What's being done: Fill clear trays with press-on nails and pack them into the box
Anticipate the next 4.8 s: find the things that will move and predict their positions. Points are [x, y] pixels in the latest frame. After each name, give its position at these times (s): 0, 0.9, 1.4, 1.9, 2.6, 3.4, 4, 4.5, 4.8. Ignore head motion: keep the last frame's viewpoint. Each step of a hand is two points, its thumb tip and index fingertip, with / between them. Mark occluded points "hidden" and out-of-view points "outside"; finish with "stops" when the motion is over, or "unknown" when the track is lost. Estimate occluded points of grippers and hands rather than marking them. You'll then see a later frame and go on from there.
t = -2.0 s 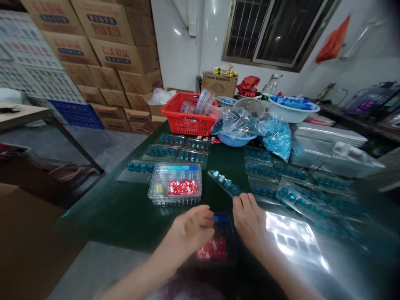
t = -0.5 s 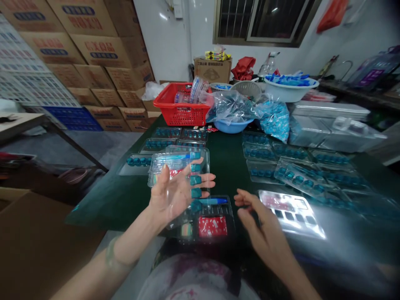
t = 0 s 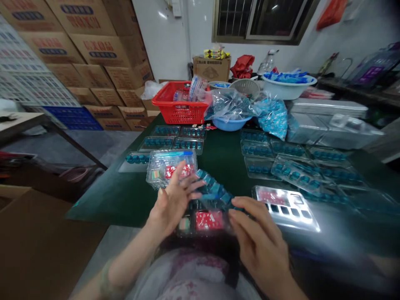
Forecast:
clear tray of teal nails: [211, 190] [201, 209] [201, 177] [179, 188] [185, 188] [192, 193] [209, 205] [215, 197] [216, 200]
left hand: [168, 187]/[188, 165] [191, 188]/[190, 181] [211, 211]/[203, 156] [161, 171]/[194, 164] [168, 173]/[197, 169] [195, 221]/[200, 181] [212, 239]/[215, 194] [217, 227]/[219, 187] [217, 234]/[221, 190]
right hand: [239, 222]/[232, 215] [225, 197]/[227, 188] [202, 156]/[205, 149] [205, 172]/[201, 167] [196, 185]/[196, 194] [238, 203]/[231, 193] [239, 224]/[233, 215] [239, 220]/[234, 206] [239, 222]/[234, 209]

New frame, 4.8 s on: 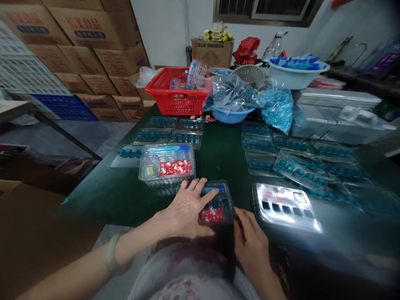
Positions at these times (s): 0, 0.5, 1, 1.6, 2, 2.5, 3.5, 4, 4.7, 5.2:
clear tray of teal nails: [214, 200] [221, 190] [211, 176] [196, 188] [200, 201] [204, 202] [196, 203] [213, 198] [233, 164] [222, 167]
clear kit tray with red packet and blue tool: [211, 211] [211, 211] [211, 211] [211, 211] [211, 211] [205, 211] [196, 214] [213, 208] [233, 172] [222, 173]
stack of lidded nail kit trays: [288, 208] [288, 208] [288, 208] [288, 208] [288, 208] [288, 208] [288, 208] [288, 208] [279, 201] [280, 207]
left hand: [214, 236]/[219, 189] [223, 224]/[221, 176] [209, 191]/[198, 147] [175, 189]/[173, 181] [185, 200]/[180, 211] [195, 213]/[188, 191] [166, 202]/[161, 172] [199, 229]/[208, 194] [228, 186]/[232, 166] [270, 233]/[278, 190]
right hand: [238, 222]/[233, 208] [237, 220]/[243, 197] [241, 182]/[230, 158] [234, 189]/[235, 164] [229, 205]/[226, 194] [228, 207]/[228, 198] [237, 214]/[238, 202] [238, 213]/[235, 199] [315, 216]/[316, 208] [303, 221]/[302, 212]

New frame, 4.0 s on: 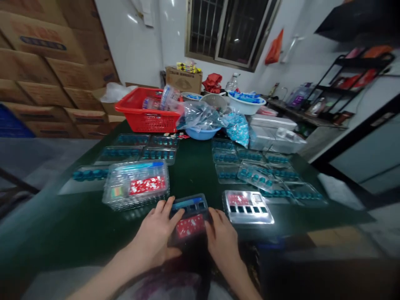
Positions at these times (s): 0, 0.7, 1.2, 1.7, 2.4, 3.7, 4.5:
clear tray of teal nails: [188, 211] [205, 177] [196, 180] [196, 180] hidden hidden hidden
clear kit tray with red packet and blue tool: [188, 221] [205, 184] [196, 186] [196, 186] [196, 186] hidden hidden
stack of lidded nail kit trays: [248, 208] [246, 206] [247, 210] [253, 226] [217, 200] [213, 198] [225, 196]
left hand: [175, 248]/[184, 209] [203, 198]/[205, 179] [240, 236]/[243, 196] [246, 259]/[249, 209] [216, 209]/[205, 171] [199, 188]/[195, 188] [209, 189]/[212, 180]
right hand: [212, 222]/[209, 209] [270, 213]/[271, 206] [262, 219]/[262, 211] [273, 233]/[275, 227] [232, 192]/[229, 179] [242, 183]/[236, 178] [245, 191]/[246, 185]

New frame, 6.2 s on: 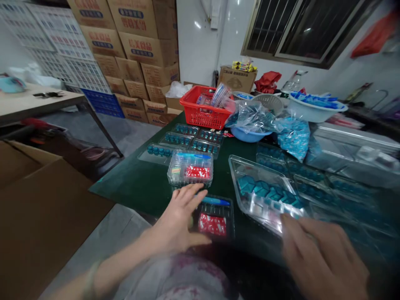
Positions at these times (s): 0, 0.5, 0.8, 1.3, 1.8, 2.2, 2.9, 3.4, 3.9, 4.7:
clear tray of teal nails: [266, 193] [178, 162] [169, 169] [196, 190] [230, 204] [229, 190] [217, 216] [217, 220] [209, 215] [223, 207]
clear kit tray with red packet and blue tool: [211, 218] [210, 221] [210, 221] [210, 221] [210, 221] [210, 221] [210, 221] [210, 221] [208, 226] [219, 217]
left hand: [209, 241]/[210, 190] [177, 186]/[176, 139] [144, 159]/[177, 148] [195, 185]/[212, 173] [227, 231]/[231, 185] [237, 213]/[221, 161] [201, 197]/[197, 193] [202, 204]/[197, 200] [197, 203]/[196, 199] [207, 227]/[220, 193]
right hand: [282, 228]/[280, 217] [202, 186]/[194, 186] [220, 202]/[221, 183] [235, 230]/[233, 219] [247, 239]/[242, 225] [243, 210]/[245, 192] [206, 192]/[202, 184] [222, 205]/[216, 198] [213, 252]/[216, 209] [262, 235]/[266, 213]

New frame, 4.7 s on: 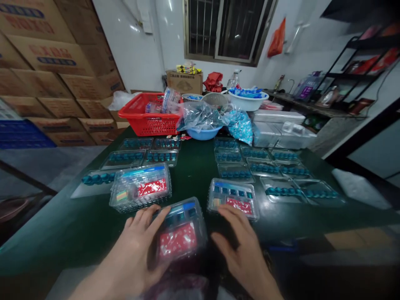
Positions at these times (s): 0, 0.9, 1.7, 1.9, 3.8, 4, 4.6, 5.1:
clear tray of teal nails: [180, 219] [234, 191] stops
clear kit tray with red packet and blue tool: [179, 232] [232, 198] stops
clear kit tray with red packet and blue tool: [142, 185] [142, 185] [137, 181] [139, 183] [166, 224] [163, 226] [177, 220] [177, 220]
clear tray of teal nails: [95, 182] [95, 182] [95, 182] [95, 182] [100, 187] [86, 203] [67, 257] [123, 235]
left hand: [165, 250]/[173, 207] [175, 195]/[169, 172] [103, 188]/[107, 176] [102, 190]/[105, 178] [83, 199]/[90, 204] [73, 220]/[77, 227] outside/[57, 295] [41, 293]/[49, 239]

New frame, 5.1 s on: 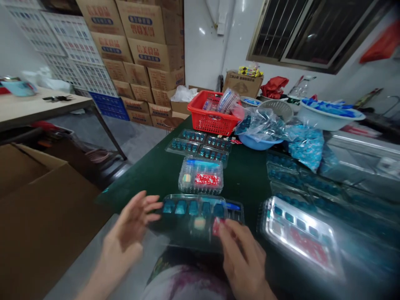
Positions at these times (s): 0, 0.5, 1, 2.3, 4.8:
clear kit tray with red packet and blue tool: [220, 221] [220, 221] [220, 221] [306, 232] hidden
clear tray of teal nails: [191, 217] [195, 200] [237, 195] [330, 223] hidden
clear tray of teal nails: [183, 148] [183, 148] [183, 148] [183, 148] [168, 168]
left hand: [149, 241]/[148, 196] [182, 212]/[196, 172] [241, 226]/[240, 177] [319, 261]/[341, 221] [163, 176]/[162, 183]
right hand: [227, 241]/[218, 229] [222, 241]/[215, 229] [262, 252]/[266, 238] [298, 284]/[292, 270] unknown

